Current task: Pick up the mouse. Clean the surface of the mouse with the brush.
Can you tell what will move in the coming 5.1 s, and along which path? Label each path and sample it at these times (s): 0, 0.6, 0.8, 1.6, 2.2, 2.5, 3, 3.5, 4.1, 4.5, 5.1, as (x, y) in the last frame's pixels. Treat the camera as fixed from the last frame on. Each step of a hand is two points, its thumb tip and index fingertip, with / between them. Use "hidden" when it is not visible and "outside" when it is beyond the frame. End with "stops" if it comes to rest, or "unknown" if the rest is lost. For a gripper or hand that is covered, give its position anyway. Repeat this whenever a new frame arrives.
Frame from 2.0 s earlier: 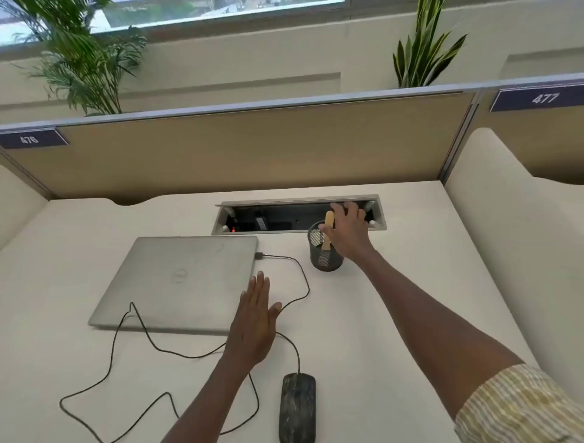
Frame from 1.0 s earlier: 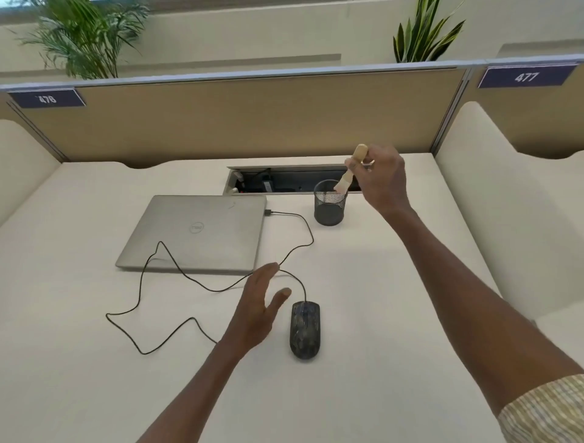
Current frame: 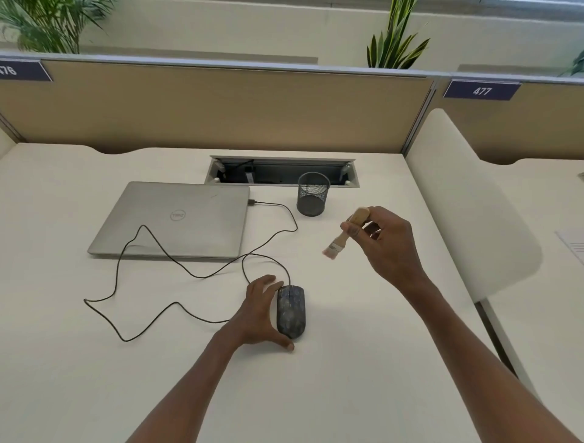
small wooden-handled brush: (346, 234) (346, 257) (341, 270) (309, 376) outside outside outside outside outside outside outside
dark wired computer mouse: (291, 311) (278, 310) (267, 315) (237, 416) outside outside outside outside outside outside outside
left hand: (297, 347)/(281, 280) (285, 349)/(274, 287) (272, 362)/(261, 290) outside/(227, 383) outside outside outside outside outside outside outside
right hand: (345, 224)/(351, 230) (345, 248)/(350, 254) (342, 259)/(347, 268) (315, 363)/(321, 368) outside outside outside outside outside outside outside

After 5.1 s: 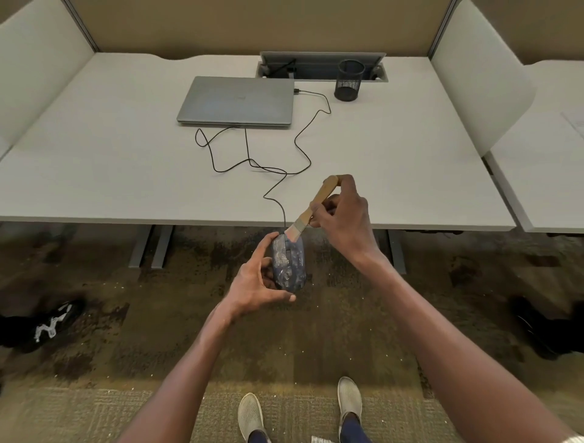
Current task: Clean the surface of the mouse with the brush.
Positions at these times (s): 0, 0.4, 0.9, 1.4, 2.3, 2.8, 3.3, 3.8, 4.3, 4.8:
small wooden-handled brush: (312, 208) (328, 217) (328, 223) (322, 220) (334, 230) (339, 226) (338, 230) (340, 233) (349, 222) (338, 230)
dark wired computer mouse: (288, 262) (287, 263) (289, 270) (295, 273) (303, 265) (308, 262) (304, 257) (299, 255) (300, 258) (292, 247)
left hand: (294, 298)/(278, 233) (293, 301)/(274, 234) (296, 308)/(275, 240) (304, 312)/(282, 242) (311, 302)/(288, 232) (318, 297)/(291, 228) (317, 292)/(286, 226) (311, 292)/(282, 224) (310, 296)/(285, 226) (305, 285)/(275, 217)
right hand: (314, 201)/(329, 187) (332, 210)/(347, 193) (329, 217)/(346, 202) (327, 214)/(346, 199) (336, 222)/(356, 209) (342, 219)/(362, 202) (342, 222)/(362, 207) (343, 224)/(364, 208) (353, 214)/(371, 201) (354, 224)/(357, 212)

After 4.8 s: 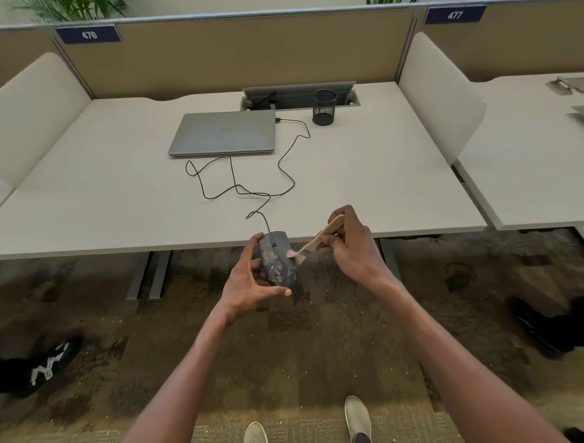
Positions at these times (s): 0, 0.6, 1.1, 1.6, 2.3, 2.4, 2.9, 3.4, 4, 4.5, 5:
small wooden-handled brush: (317, 239) (305, 243) (314, 236) (319, 235) (308, 258) (307, 256) (311, 250) (317, 244) (316, 245) (318, 240) (313, 227)
right hand: (331, 233)/(331, 222) (319, 238)/(315, 225) (317, 231)/(327, 216) (322, 229)/(333, 215) (313, 255)/(320, 239) (312, 254)/(319, 238) (314, 248)/(327, 232) (320, 239)/(334, 226) (325, 242)/(333, 228) (326, 238)/(333, 219) (313, 225)/(330, 208)

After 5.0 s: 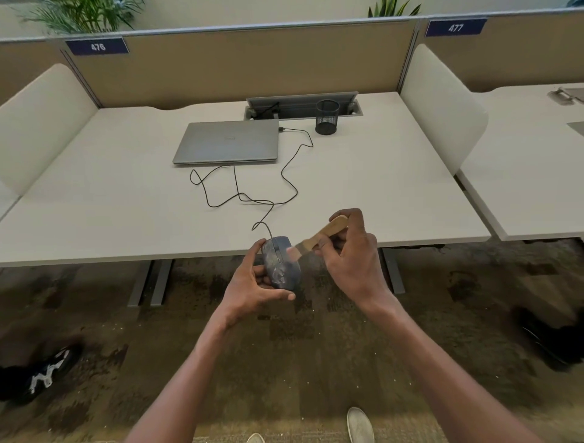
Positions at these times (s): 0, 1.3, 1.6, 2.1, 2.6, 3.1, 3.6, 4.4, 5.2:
small wooden-handled brush: (317, 238) (318, 256) (321, 258) (304, 245) (305, 224) (313, 225) (292, 238) (308, 235) (330, 233)
dark wired computer mouse: (281, 264) (273, 256) (274, 262) (278, 273) (280, 283) (281, 283) (291, 279) (283, 268) (277, 267)
left hand: (294, 299)/(265, 239) (291, 288)/(258, 233) (289, 296)/(258, 238) (289, 312)/(264, 244) (288, 320)/(269, 250) (289, 319)/(270, 248) (294, 320)/(281, 243) (295, 297)/(264, 266) (281, 290)/(254, 264)
right hand: (317, 236)/(334, 220) (323, 251)/(338, 238) (324, 254)/(336, 239) (308, 240)/(311, 223) (309, 223)/(313, 204) (315, 221)/(322, 211) (297, 233)/(306, 227) (309, 234)/(320, 230) (334, 228)/(346, 225)

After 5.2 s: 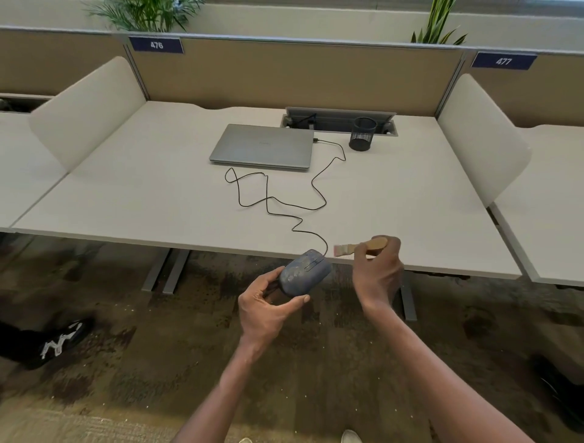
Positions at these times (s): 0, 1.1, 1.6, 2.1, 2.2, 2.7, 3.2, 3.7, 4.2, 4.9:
small wooden-handled brush: (360, 248) (289, 245) (285, 251) (289, 245) (287, 245) (281, 255) (286, 256) (298, 260) (307, 259) (302, 243)
dark wired computer mouse: (305, 273) (304, 281) (306, 282) (306, 283) (304, 283) (299, 285) (301, 285) (300, 284) (304, 288) (307, 296)
left hand: (307, 296)/(282, 267) (308, 303)/(288, 272) (309, 303)/(295, 275) (307, 308)/(285, 273) (306, 308)/(286, 273) (304, 303)/(292, 287) (302, 305)/(283, 273) (296, 308)/(274, 274) (300, 313)/(280, 277) (300, 326)/(284, 286)
right hand: (365, 243)/(377, 242) (289, 240)/(294, 233) (285, 241)/(289, 233) (291, 237)/(294, 230) (290, 236)/(292, 229) (283, 251)/(286, 240) (288, 249)/(290, 238) (298, 254)/(299, 244) (314, 251)/(310, 246) (303, 234)/(305, 231)

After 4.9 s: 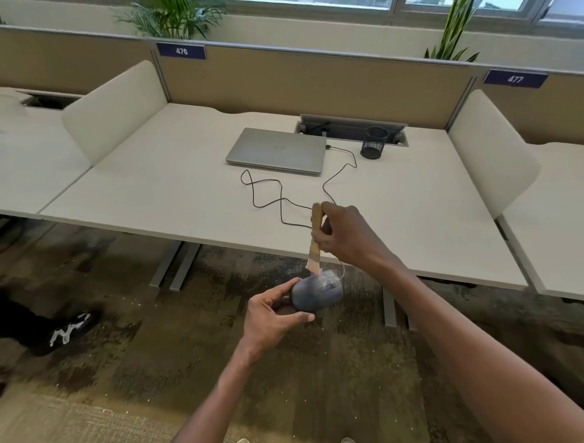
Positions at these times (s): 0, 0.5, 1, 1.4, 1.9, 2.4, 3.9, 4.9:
small wooden-handled brush: (316, 238) (312, 254) (309, 263) (321, 266) (321, 271) (312, 264) (318, 256) (321, 248)
dark wired computer mouse: (317, 290) (315, 299) (306, 302) (304, 305) (304, 305) (302, 309) (298, 307) (298, 306)
left hand: (310, 318)/(295, 280) (306, 325)/(294, 288) (297, 326)/(284, 289) (296, 331)/(283, 294) (297, 333)/(284, 294) (293, 339)/(281, 300) stops
right hand: (317, 230)/(319, 227) (313, 243)/(314, 240) (309, 255)/(311, 249) (322, 261)/(323, 253) (323, 264)/(324, 258) (313, 256)/(314, 250) (318, 250)/(322, 244) (324, 241)/(328, 237)

